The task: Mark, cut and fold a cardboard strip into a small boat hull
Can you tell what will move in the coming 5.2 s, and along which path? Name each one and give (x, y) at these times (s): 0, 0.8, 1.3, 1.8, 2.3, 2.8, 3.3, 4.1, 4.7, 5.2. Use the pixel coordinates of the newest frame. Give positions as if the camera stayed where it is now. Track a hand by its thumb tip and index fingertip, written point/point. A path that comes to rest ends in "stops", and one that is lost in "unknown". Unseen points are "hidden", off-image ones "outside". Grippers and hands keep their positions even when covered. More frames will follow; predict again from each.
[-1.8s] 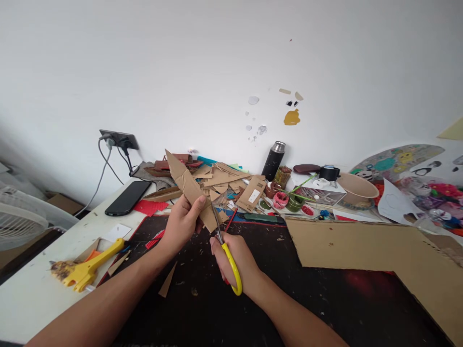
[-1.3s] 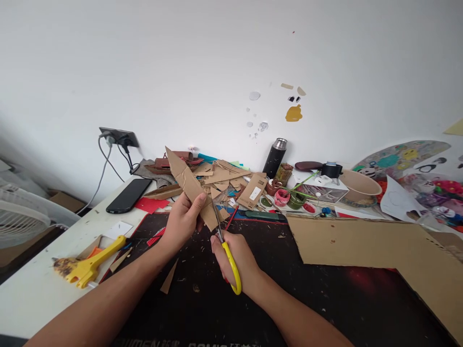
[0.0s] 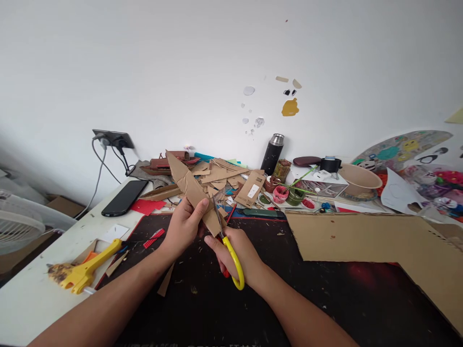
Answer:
pointed flat cardboard piece: (194, 193) (195, 193) (196, 194) (196, 194) (197, 196) (183, 187) (195, 193) (199, 190) (181, 171) (199, 168)
yellow and red handled scissors: (228, 250) (226, 251) (225, 251) (225, 250) (222, 250) (234, 233) (232, 235) (231, 235) (226, 242) (226, 246)
left hand: (212, 198)/(202, 207) (212, 198)/(203, 207) (211, 197)/(203, 207) (212, 198)/(204, 207) (216, 200)/(207, 210) (198, 190)/(195, 199) (210, 197)/(208, 206) (208, 194)/(204, 202) (187, 171)/(186, 182) (204, 169)/(194, 184)
right hand: (204, 239)/(211, 248) (206, 237)/(212, 249) (207, 238)/(212, 250) (203, 236)/(212, 250) (207, 236)/(207, 248) (222, 213)/(217, 227) (212, 223)/(218, 229) (212, 222)/(217, 230) (214, 226)/(207, 235) (205, 237)/(206, 242)

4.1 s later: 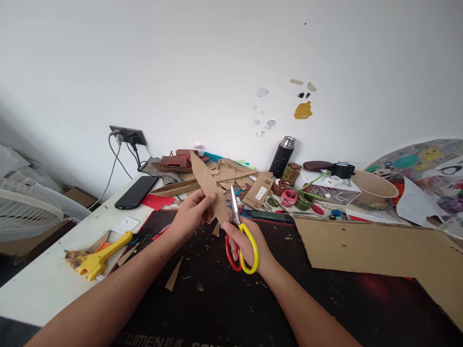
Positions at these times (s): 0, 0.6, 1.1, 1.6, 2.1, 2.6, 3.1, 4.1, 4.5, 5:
pointed flat cardboard piece: (210, 188) (194, 169) (212, 167) (214, 169) stops
yellow and red handled scissors: (239, 235) (235, 242) (234, 246) stops
left hand: (218, 193)/(214, 201) (199, 169)/(197, 180) (217, 168)/(206, 183) (222, 172)/(209, 184) (222, 173)/(210, 185) (224, 175)/(211, 185) (224, 174)/(211, 186) (220, 170)/(209, 182) (220, 169)/(207, 179) (220, 168)/(207, 175)
right hand: (221, 221)/(225, 229) (224, 225)/(215, 233) (215, 235)/(213, 241) (212, 237)/(212, 241) (212, 237)/(212, 241) (211, 236)/(214, 243) (212, 235)/(219, 244) (218, 234)/(225, 249) (216, 237)/(222, 249) (208, 239)/(218, 247)

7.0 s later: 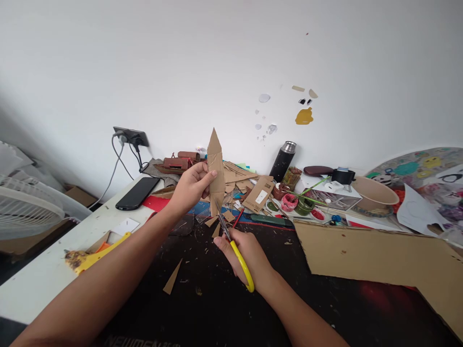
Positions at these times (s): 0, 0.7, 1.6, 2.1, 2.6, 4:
left hand: (219, 171)/(208, 177) (222, 173)/(209, 177) (223, 171)/(209, 177) (226, 174)/(213, 181) (227, 175)/(214, 182) (224, 173)/(221, 176)
right hand: (213, 238)/(220, 249) (217, 238)/(220, 250) (203, 253)/(215, 249) (208, 243)/(218, 249) (214, 238)/(223, 248) (218, 240)/(222, 254)

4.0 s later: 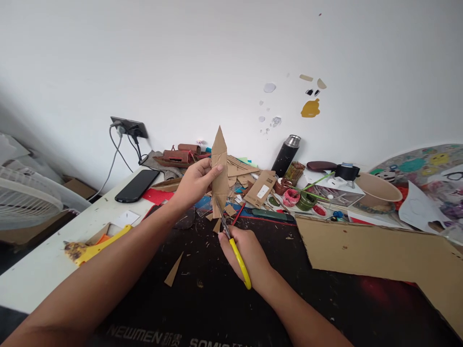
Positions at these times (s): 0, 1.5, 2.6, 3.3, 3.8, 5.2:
pointed flat cardboard piece: (220, 171) (222, 174) (222, 174) (226, 177) (226, 178) (222, 177)
left hand: (228, 166)/(224, 169) (230, 168)/(223, 176) (233, 171)/(223, 175) (234, 171)/(224, 179) (234, 174)/(225, 179) (230, 170)/(226, 175)
right hand: (220, 235)/(224, 248) (216, 234)/(224, 249) (219, 234)/(223, 248) (211, 240)/(220, 244) (217, 234)/(225, 248) (216, 237)/(218, 250)

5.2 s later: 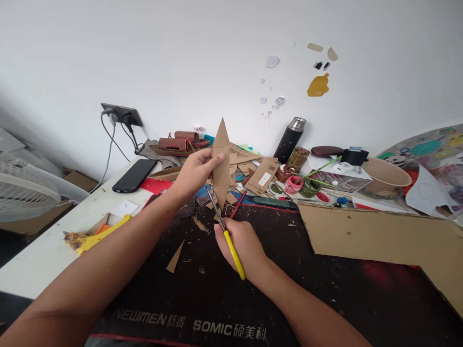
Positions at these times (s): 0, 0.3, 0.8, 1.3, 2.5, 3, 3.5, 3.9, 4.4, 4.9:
pointed flat cardboard piece: (221, 164) (216, 160) (223, 165) (228, 168) (221, 201) (209, 179) (217, 186) (218, 191) (231, 203) (232, 207)
yellow and red handled scissors: (226, 235) (233, 230) (248, 222) (247, 219) (259, 211) (256, 211) (242, 217) (240, 218) (237, 231) (237, 231)
folded cardboard boat hull: (166, 173) (166, 173) (166, 173) (166, 173) (166, 173) (166, 173) (166, 173) (166, 173) (166, 173) (186, 170)
left hand: (229, 155)/(225, 161) (224, 150)/(220, 156) (230, 154)/(224, 162) (232, 158)/(225, 167) (217, 200)/(219, 199) (218, 173)/(212, 178) (223, 183)/(217, 183) (225, 186)/(216, 186) (236, 202)/(229, 203) (185, 163)/(185, 160)
right hand: (216, 225)/(219, 238) (220, 221)/(227, 234) (234, 200)/(233, 213) (228, 203)/(234, 215) (242, 195)/(248, 208) (237, 199)/(247, 208) (235, 215)/(238, 207) (240, 208)/(236, 209) (233, 200)/(236, 211) (239, 197)/(241, 212)

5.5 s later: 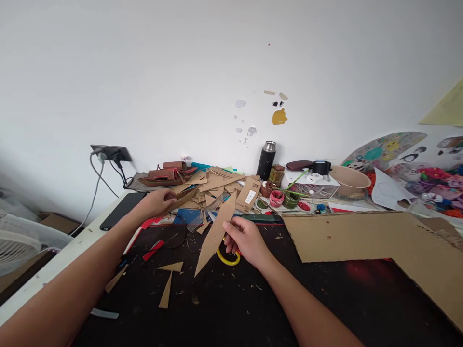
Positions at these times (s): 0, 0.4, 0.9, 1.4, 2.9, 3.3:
folded cardboard boat hull: (179, 200) (180, 200) (201, 204) (211, 235) (210, 245) (213, 246)
left hand: (175, 199)/(175, 198) (182, 206)/(172, 207) (207, 213)/(201, 215) (228, 226)/(229, 220) (221, 222)/(225, 220) (226, 227)/(227, 218)
right hand: (220, 221)/(226, 233) (218, 226)/(224, 235) (217, 225)/(221, 235) (224, 217)/(226, 228) (226, 217)/(225, 219) (223, 219)/(228, 225)

